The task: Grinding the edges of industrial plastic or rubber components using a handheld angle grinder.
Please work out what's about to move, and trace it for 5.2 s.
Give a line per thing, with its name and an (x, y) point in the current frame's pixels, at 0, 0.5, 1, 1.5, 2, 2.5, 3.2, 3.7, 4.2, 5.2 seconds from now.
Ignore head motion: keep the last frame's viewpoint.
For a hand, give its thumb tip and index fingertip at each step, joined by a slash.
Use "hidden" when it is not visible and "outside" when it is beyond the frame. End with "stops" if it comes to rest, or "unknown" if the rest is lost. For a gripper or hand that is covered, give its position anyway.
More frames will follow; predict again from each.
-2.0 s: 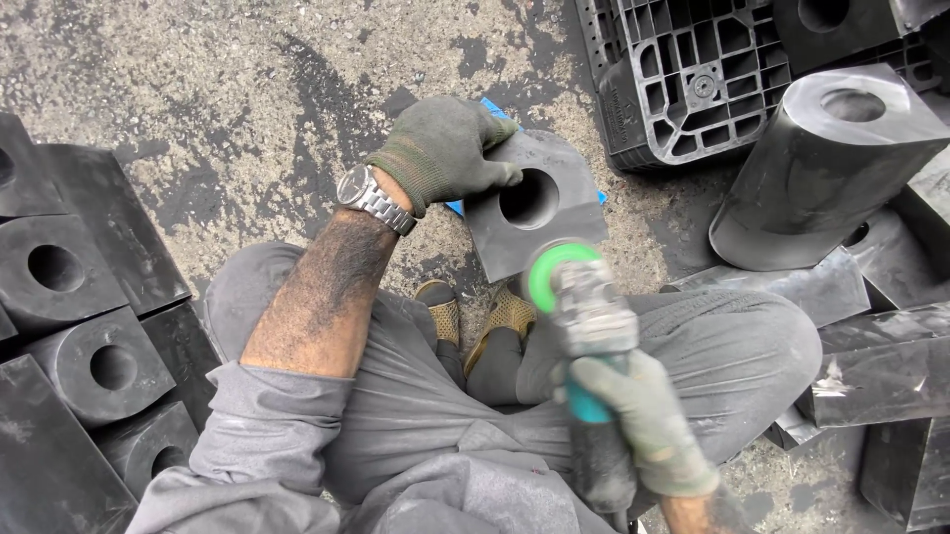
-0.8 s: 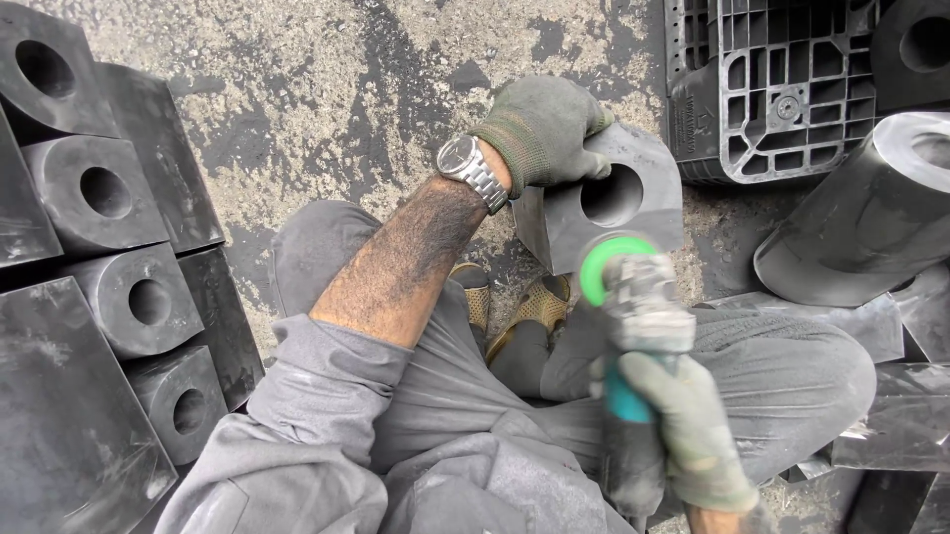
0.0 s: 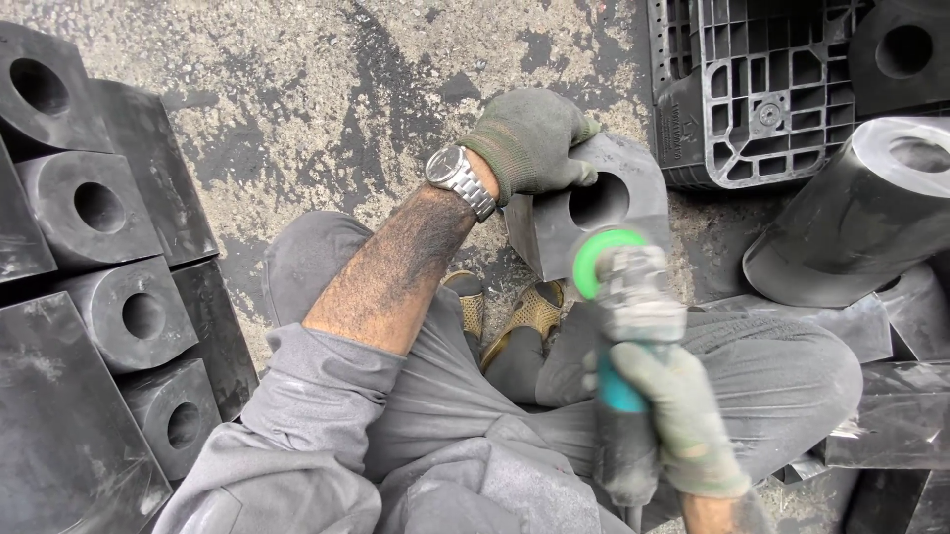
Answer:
teal angle grinder with green disc: (632, 356) (735, 356) (632, 405) (652, 386) (635, 400) (615, 398) (663, 356) (654, 362) (653, 360) (625, 401)
black D-shaped rubber block with hole: (594, 206) (595, 207) (590, 229) (583, 227) stops
left hand: (591, 180)/(580, 145) (590, 184)/(561, 158) (602, 197)/(658, 177) (591, 198)/(634, 150) (588, 193)/(623, 142) (587, 194)/(623, 143) (588, 195)/(620, 145) (591, 197)/(623, 147) (589, 196)/(623, 146) (582, 196)/(616, 151)
right hand: (623, 349)/(607, 339) (747, 342)/(714, 319) (616, 412)/(605, 396) (633, 391)/(617, 385) (620, 407)/(608, 393) (609, 401)/(596, 392) (642, 360)/(624, 353) (634, 362)/(618, 350) (636, 363)/(621, 352) (619, 399)/(603, 392)

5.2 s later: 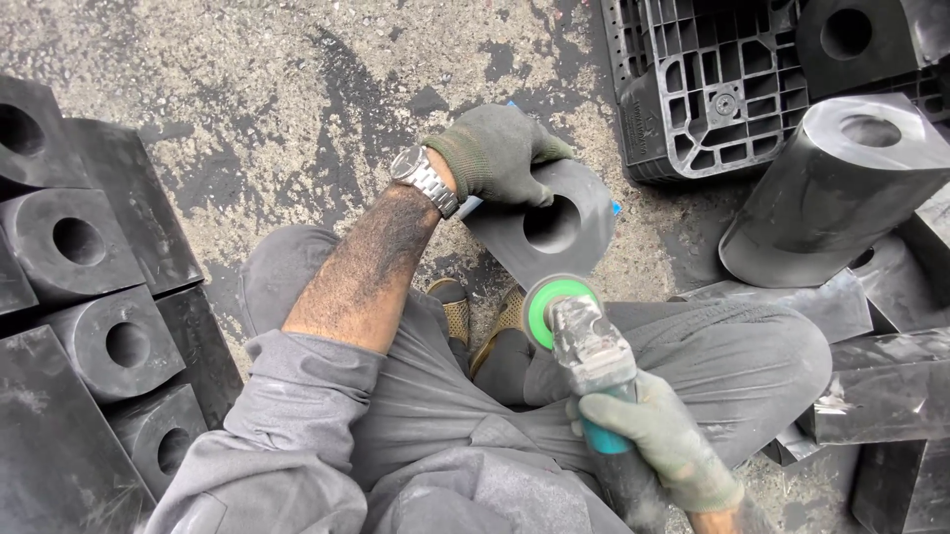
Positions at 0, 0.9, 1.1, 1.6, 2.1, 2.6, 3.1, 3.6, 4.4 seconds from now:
teal angle grinder with green disc: (601, 393) (681, 350) (641, 387) (588, 392) (588, 391) (605, 371) (608, 360) (614, 348) (579, 403)
left hand: (540, 198)/(569, 153) (520, 204)/(512, 182) (546, 199)/(581, 169) (531, 207)/(530, 155) (531, 210)/(490, 162) stops
right hand: (594, 392)/(581, 387) (671, 345)/(647, 333) (631, 389)/(614, 374) (573, 396)/(564, 388) (576, 394)/(568, 381) (589, 373)/(582, 367) (594, 364)/(584, 358) (593, 356)/(583, 348) (566, 406)/(558, 392)

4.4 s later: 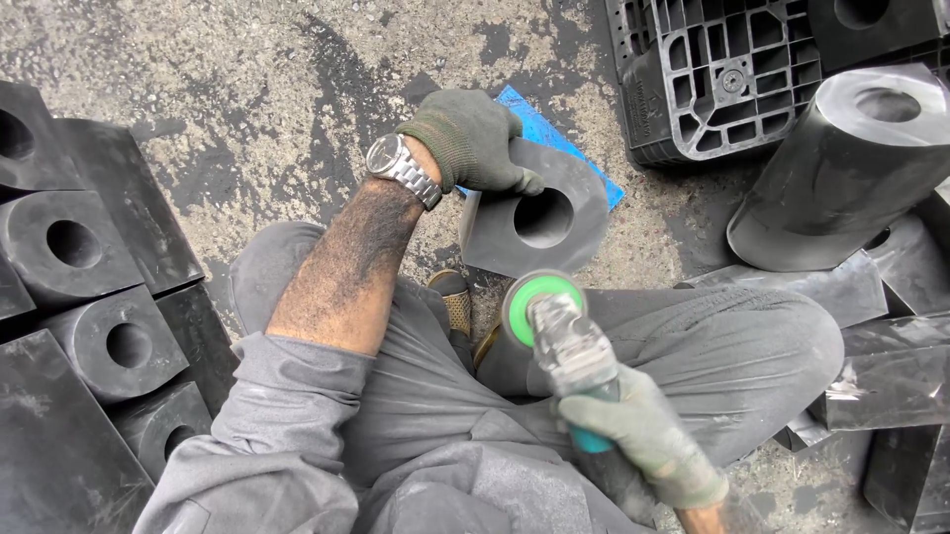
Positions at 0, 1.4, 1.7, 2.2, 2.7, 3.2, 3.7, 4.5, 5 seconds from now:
teal angle grinder with green disc: (583, 393) (584, 386) (628, 335) (619, 356) (646, 353) (562, 382) (559, 382) (604, 339) (594, 356)
left hand: (534, 191)/(495, 149) (536, 194)/(496, 148) (535, 195)/(493, 149) (534, 192)/(494, 145) (523, 192)/(561, 110) (519, 191)/(549, 142) (521, 196)/(487, 150) (522, 187)/(490, 147) (519, 186)/(490, 143)
right hand: (571, 396)/(563, 381) (571, 389)/(563, 375) (603, 347)/(591, 335) (599, 362)/(589, 352) (645, 364)/(623, 345) (543, 395)/(540, 374) (547, 385)/(544, 364) (577, 348)/(571, 336) (577, 365)/(572, 355)

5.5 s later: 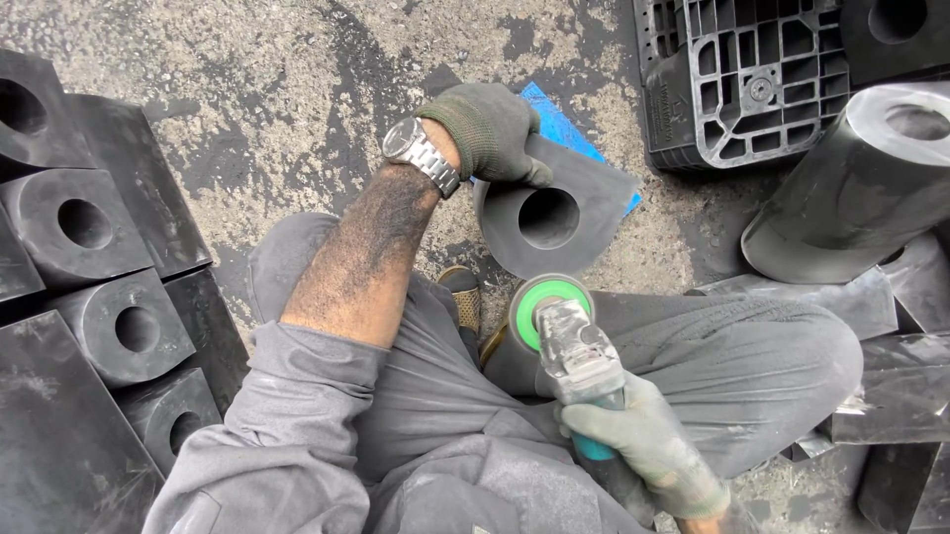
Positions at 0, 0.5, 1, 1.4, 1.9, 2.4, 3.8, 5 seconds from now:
teal angle grinder with green disc: (588, 398) (567, 397) (598, 384) (642, 346) (740, 309) (728, 310) (467, 268) (485, 248)
black D-shaped rubber block with hole: (554, 211) (553, 212) (550, 209) (551, 209) (550, 227) (534, 199) (507, 198) (507, 198)
left hand: (544, 187)/(513, 144) (544, 185)/(513, 141) (543, 181)/(509, 138) (541, 184)/(513, 143) (596, 269)/(555, 238) (565, 233)/(511, 232) (453, 287)/(475, 272) (464, 257)/(473, 247)
right hand: (575, 407)/(569, 390) (551, 405)/(552, 381) (577, 392)/(570, 374) (623, 351)/(610, 332) (770, 303)/(729, 283) (759, 290)/(712, 279) (435, 263)/(440, 257) (460, 231)/(461, 228)

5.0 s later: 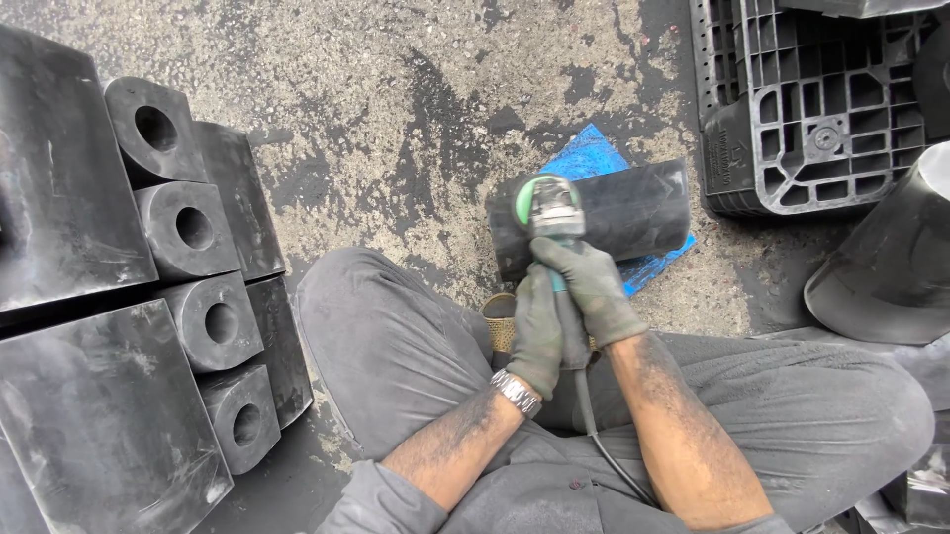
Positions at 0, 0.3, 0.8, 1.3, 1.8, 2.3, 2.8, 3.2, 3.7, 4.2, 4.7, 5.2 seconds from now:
teal angle grinder with green disc: (560, 267) (621, 262) (587, 269) (580, 275) (676, 263) (806, 282) (944, 487) (690, 364) (696, 345) (672, 343) (687, 327) (695, 303)
black D-shaped rubber block with hole: (591, 220) (591, 220) (608, 229) (609, 229) (599, 238) (604, 243) (595, 240) (614, 232) (609, 238) (601, 234) (596, 234) (583, 229)
left hand: (539, 273)/(545, 264) (595, 269)/(591, 259) (548, 268)/(532, 240) (551, 264)/(532, 243) (559, 262)/(529, 242) (573, 267)/(552, 250) (539, 266)/(528, 254) (534, 269)/(519, 257) (536, 278)/(520, 267) (537, 277)/(521, 267) (527, 271)/(516, 265) (509, 250)/(503, 246)
right hand: (540, 247)/(539, 245) (609, 238)/(605, 238) (577, 249)/(576, 249) (574, 252)/(570, 252) (691, 234)/(673, 240) (873, 308)/(798, 265) (948, 529)/(932, 476) (669, 380)/(723, 376) (673, 362)/(733, 354) (659, 356)/(713, 353) (680, 332)/(702, 346) (791, 388)/(779, 380)

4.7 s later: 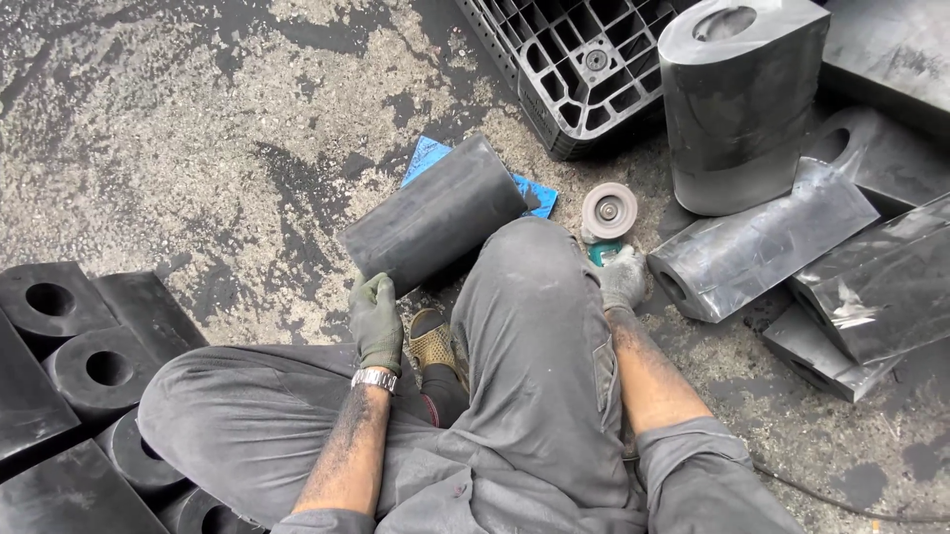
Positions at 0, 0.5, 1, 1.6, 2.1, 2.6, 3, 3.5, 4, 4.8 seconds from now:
teal angle grinder with green disc: (607, 246) (582, 232) stops
black D-shaped rubber block with hole: (435, 217) (427, 217) (404, 216) (444, 207) (135, 411) outside outside outside outside hidden
left hand: (384, 280)/(384, 278) (367, 270)/(370, 269) (350, 264)/(361, 266) (282, 295)/(320, 294) outside outside outside outside outside (421, 356)/(419, 326)
right hand: (591, 255)/(622, 256) (678, 255)/(674, 253) (430, 152)/(460, 141) (523, 77)/(528, 98) (262, 326)/(249, 237) outside outside outside (288, 393)/(294, 347) (642, 139)/(698, 96)

